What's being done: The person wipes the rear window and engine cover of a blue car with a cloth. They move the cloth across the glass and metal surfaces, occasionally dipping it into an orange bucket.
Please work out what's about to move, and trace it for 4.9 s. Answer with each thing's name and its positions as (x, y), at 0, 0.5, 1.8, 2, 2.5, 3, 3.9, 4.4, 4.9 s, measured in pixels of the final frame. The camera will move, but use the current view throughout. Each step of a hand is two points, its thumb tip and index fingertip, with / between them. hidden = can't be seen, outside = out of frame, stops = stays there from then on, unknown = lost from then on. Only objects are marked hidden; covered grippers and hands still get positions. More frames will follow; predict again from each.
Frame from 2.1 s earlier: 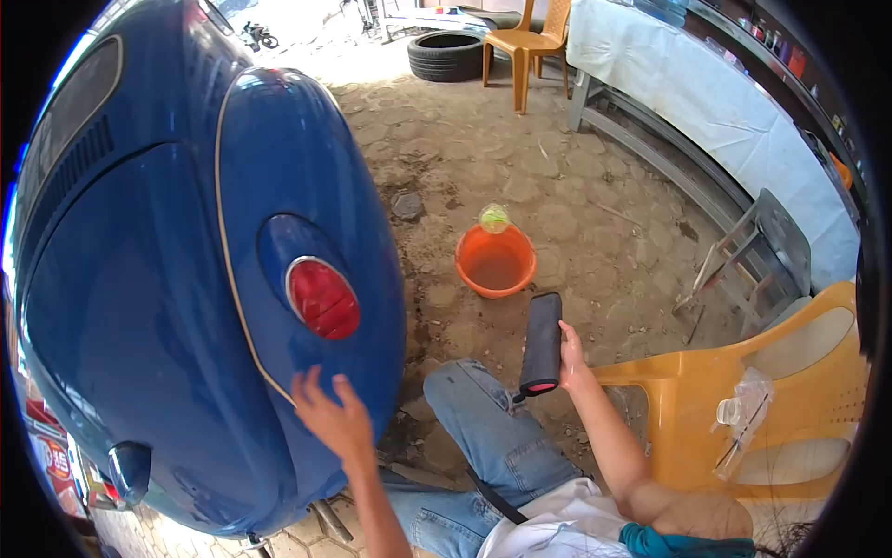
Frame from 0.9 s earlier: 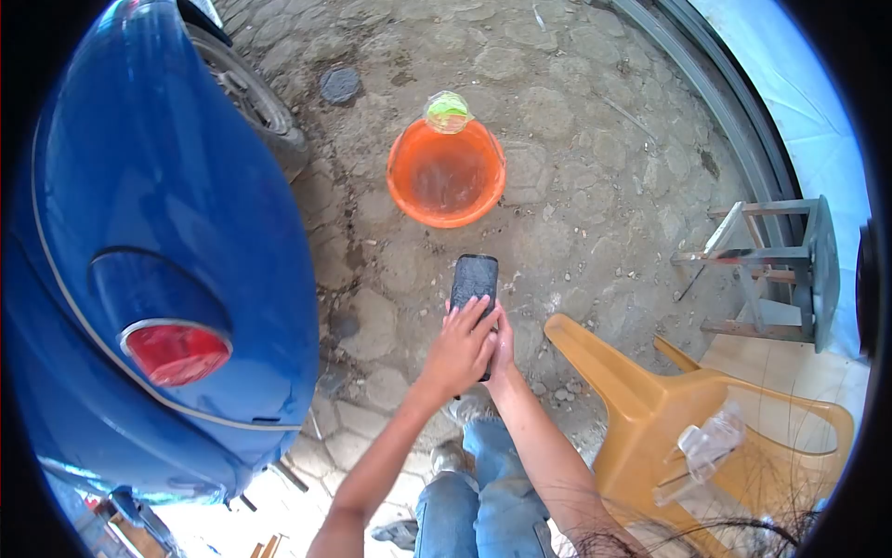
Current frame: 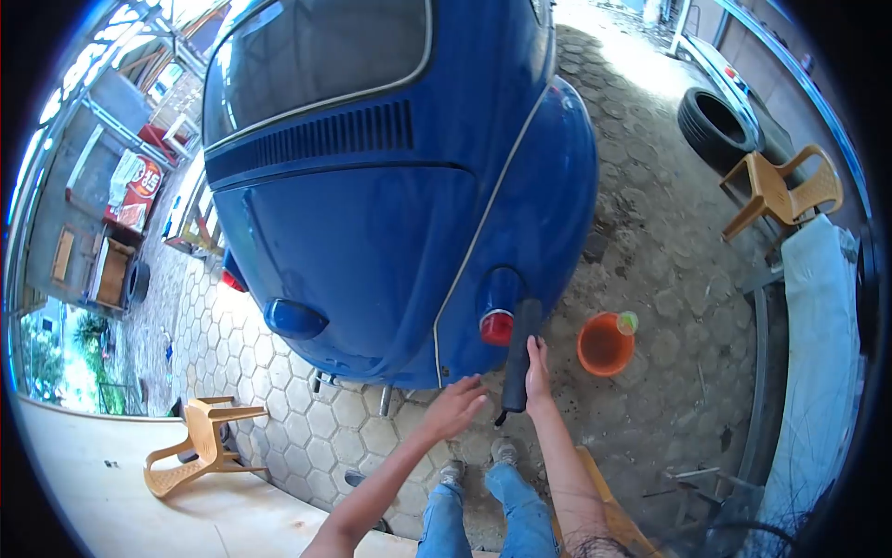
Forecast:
black folded cloth pad: (521, 354) (442, 189) (487, 103) (494, 95) outside outside outside outside outside
left hand: (482, 402)/(483, 383) (346, 204)/(339, 169) (359, 175)/(355, 149) (351, 170)/(348, 149) (338, 74)/(332, 58) (337, 78)/(332, 58) (329, 77)/(326, 57) (298, 85)/(296, 65) (292, 91)/(292, 74)
right hand: (534, 337)/(527, 333) (421, 183)/(466, 160) (473, 95)/(515, 90) (479, 90)/(518, 81) outside (427, 3)/outside outside outside outside

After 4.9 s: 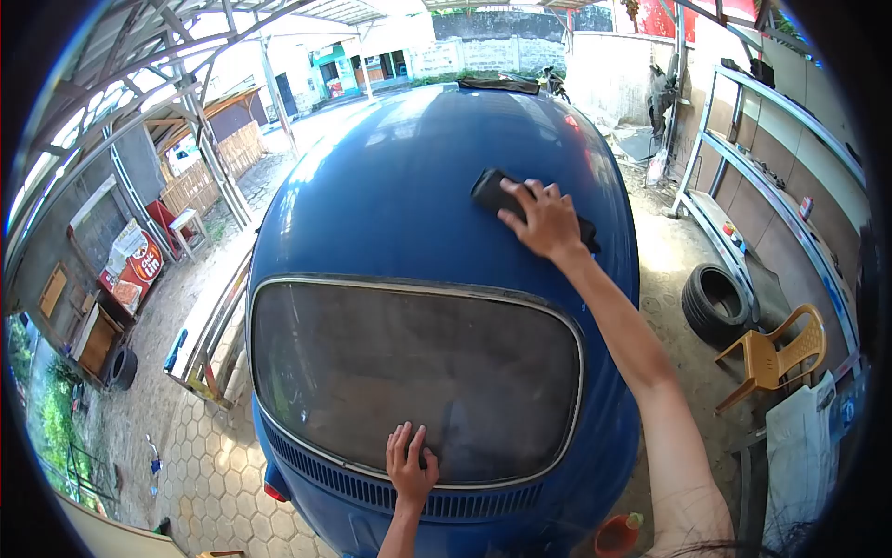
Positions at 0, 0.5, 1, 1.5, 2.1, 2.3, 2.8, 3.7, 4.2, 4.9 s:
black folded cloth pad: (532, 211) (500, 211) (501, 216) (491, 230) (480, 413) (493, 460) (515, 335) (517, 345) (494, 464) (374, 455)
left hand: (424, 450)/(422, 429) (420, 450)/(420, 428) (420, 447)/(418, 425) (419, 449)/(418, 430) (418, 450)/(409, 428) (460, 466)/(461, 445) (489, 317)/(497, 307) (482, 326)/(486, 320) (466, 458)/(471, 447) (329, 442)/(334, 431)
right hand: (502, 213)/(506, 181) (473, 216)/(474, 186) (469, 218)/(474, 185) (461, 237)/(461, 204) (459, 432)/(446, 411) (469, 478)/(456, 463) (511, 363)/(534, 318) (507, 370)/(532, 330) (491, 481)/(508, 450) (359, 473)/(365, 443)

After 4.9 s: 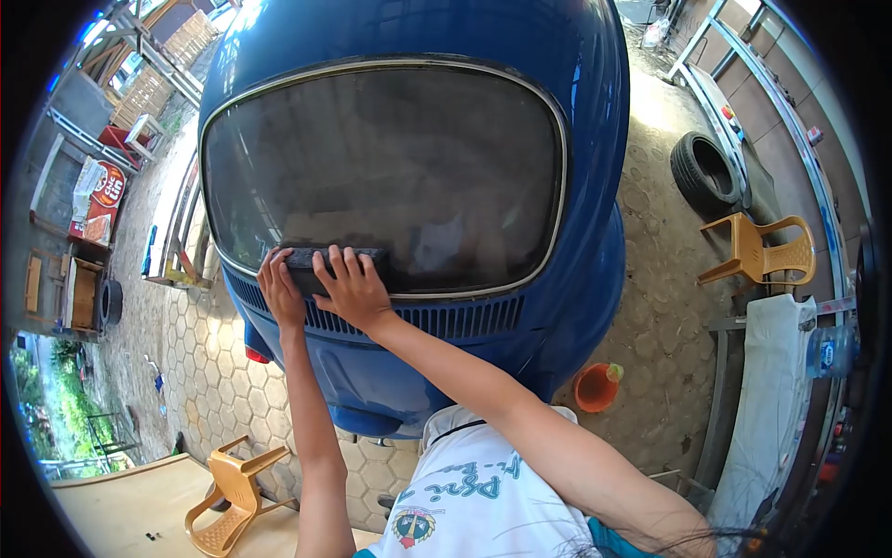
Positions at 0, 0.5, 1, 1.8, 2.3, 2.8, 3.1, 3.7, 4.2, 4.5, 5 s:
black folded cloth pad: (332, 271) (406, 277) (479, 274) (478, 273) (474, 269) (459, 241) (431, 85) (394, 94) (421, 266) (420, 257) (411, 278)
left hand: (282, 263)/(288, 251) (367, 271)/(367, 254) (408, 291)/(394, 272) (389, 299)/(385, 291) (381, 266)/(363, 242) (426, 230)/(421, 220) (378, 72)/(383, 68) (333, 86)/(335, 81) (376, 265)/(370, 256) (372, 253)/(366, 242) (372, 269)/(366, 257)
right hand: (317, 295)/(319, 254) (420, 303)/(413, 260) (480, 295)/(489, 258) (484, 295)/(495, 253) (462, 298)/(468, 261) (450, 267)/(460, 216) (405, 119)/(432, 68) (373, 122)/(384, 69) (408, 289)/(412, 244) (402, 281)/(411, 238) (400, 296)/(408, 257)

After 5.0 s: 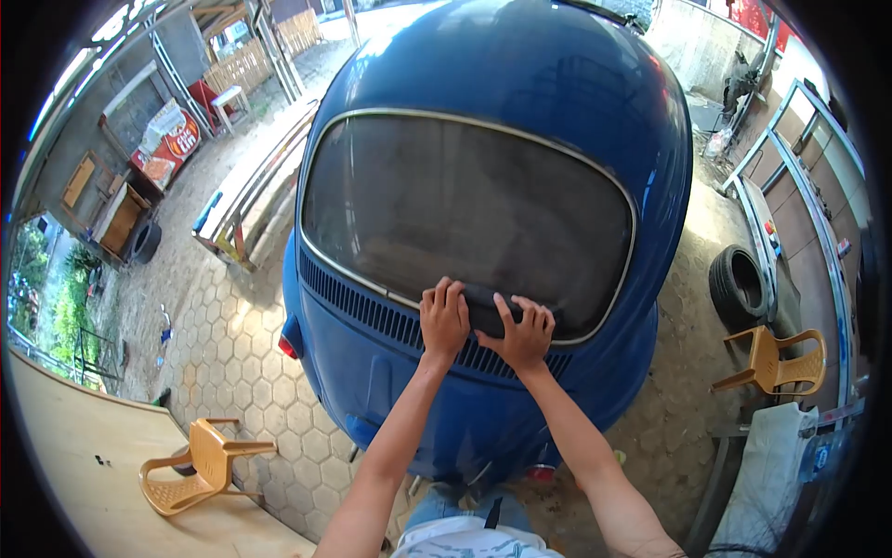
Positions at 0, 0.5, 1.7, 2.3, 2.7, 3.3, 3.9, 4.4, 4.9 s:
black folded cloth pad: (492, 311) (494, 315) (492, 141) (468, 239) (456, 298) (647, 258) (566, 131) (550, 124) (562, 128)
left hand: (462, 294)/(460, 283) (474, 301)/(475, 288) (461, 119)/(466, 117) (437, 220)/(438, 211) (423, 291)/(425, 265) (410, 259)/(414, 234) (407, 263)/(409, 238) (387, 255)/(388, 231) (412, 211)/(405, 184)
right hand: (476, 325)/(496, 293) (473, 329)/(495, 297) (467, 157)/(493, 122) (442, 255)/(464, 219) (439, 315)/(450, 279) (629, 240)/(672, 247) (524, 135)/(548, 103) (514, 135)/(528, 96) (531, 142)/(548, 104)

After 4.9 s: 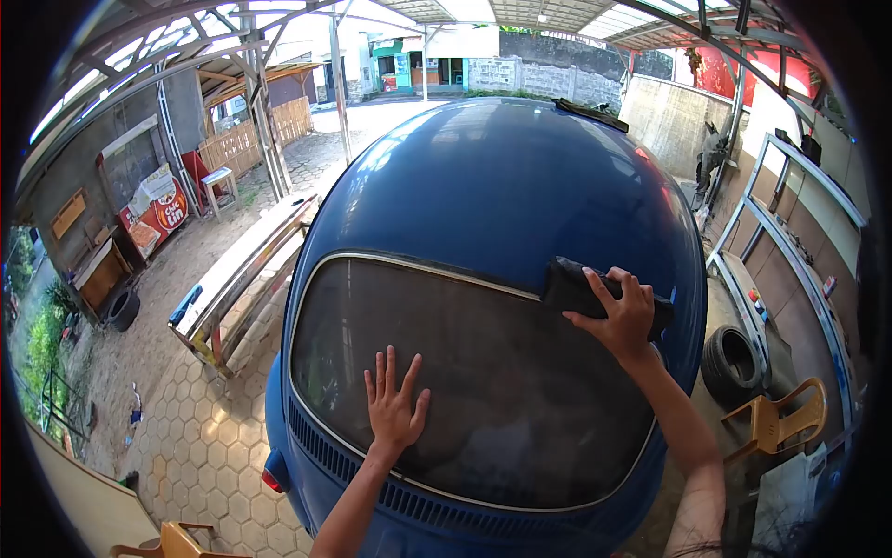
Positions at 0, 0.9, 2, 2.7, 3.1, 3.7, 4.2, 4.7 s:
black folded cloth pad: (605, 299) (442, 275) (549, 399) (513, 455) (576, 344) (606, 450) (647, 402) (572, 485)
left hand: (428, 391)/(418, 358) (384, 395)/(367, 368) (519, 371)/(525, 353) (475, 432)/(475, 424) (550, 321)/(553, 306) (593, 425)/(601, 414) (650, 380)/(656, 371) (567, 470)/(570, 456)
right hand: (568, 314)/(591, 270) (433, 277)/(409, 257) (509, 410)/(535, 370) (491, 475)/(536, 438) (553, 367)/(599, 332) (577, 458)/(625, 431) (619, 409)/(658, 416) (550, 491)/(598, 472)

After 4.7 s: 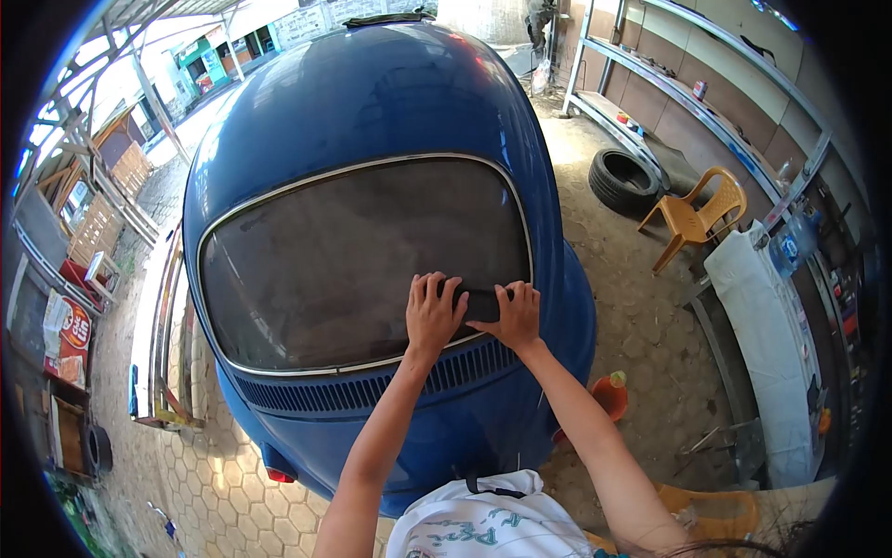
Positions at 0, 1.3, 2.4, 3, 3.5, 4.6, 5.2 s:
black folded cloth pad: (479, 306) (342, 354) (454, 179) (351, 70) (334, 88) (488, 305) (443, 187)
left hand: (463, 293)/(456, 279) (317, 353)/(302, 343) (420, 169)/(417, 160) (321, 66)/(319, 67) (303, 91)/(301, 87) (460, 308)/(458, 289) (404, 184)/(403, 168)
right hand: (468, 323)/(498, 286) (353, 372)/(348, 336) (460, 198)/(469, 157) (357, 78)/(363, 52) (342, 97)/(348, 67) (494, 323)/(503, 283) (446, 212)/(460, 168)

